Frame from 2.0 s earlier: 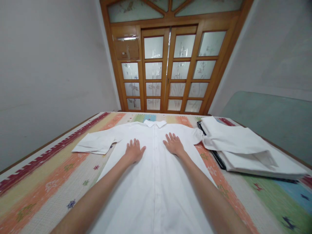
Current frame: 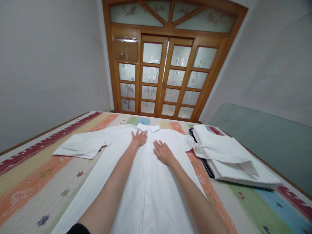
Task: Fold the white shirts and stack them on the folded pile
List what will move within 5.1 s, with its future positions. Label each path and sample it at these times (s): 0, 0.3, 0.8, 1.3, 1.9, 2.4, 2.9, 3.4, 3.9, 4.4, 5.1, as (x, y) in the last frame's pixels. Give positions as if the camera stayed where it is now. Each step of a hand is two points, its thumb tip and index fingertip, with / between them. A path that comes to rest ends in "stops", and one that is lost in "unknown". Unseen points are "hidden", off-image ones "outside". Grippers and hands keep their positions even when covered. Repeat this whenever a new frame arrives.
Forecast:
left hand: (146, 136)/(147, 132) (146, 136)/(146, 132) (146, 136)/(146, 131) (145, 136)/(146, 131) (147, 131)/(147, 131) stops
right hand: (155, 150)/(153, 143) (154, 149)/(153, 143) (153, 141)/(153, 142) (147, 131)/(149, 131) (151, 131)/(149, 131) stops

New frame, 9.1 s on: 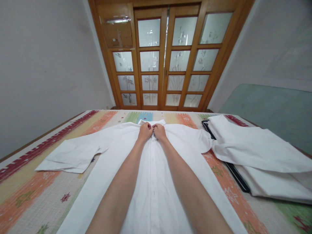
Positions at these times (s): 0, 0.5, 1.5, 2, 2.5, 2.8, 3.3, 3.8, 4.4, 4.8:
left hand: (152, 128)/(151, 128) (152, 127)/(151, 129) (152, 128)/(152, 129) (152, 127)/(152, 128) (153, 126)/(151, 128) (151, 127)/(151, 128) (149, 127)/(151, 127) (149, 127)/(150, 127) (150, 127)/(147, 124) (150, 127)/(147, 124)

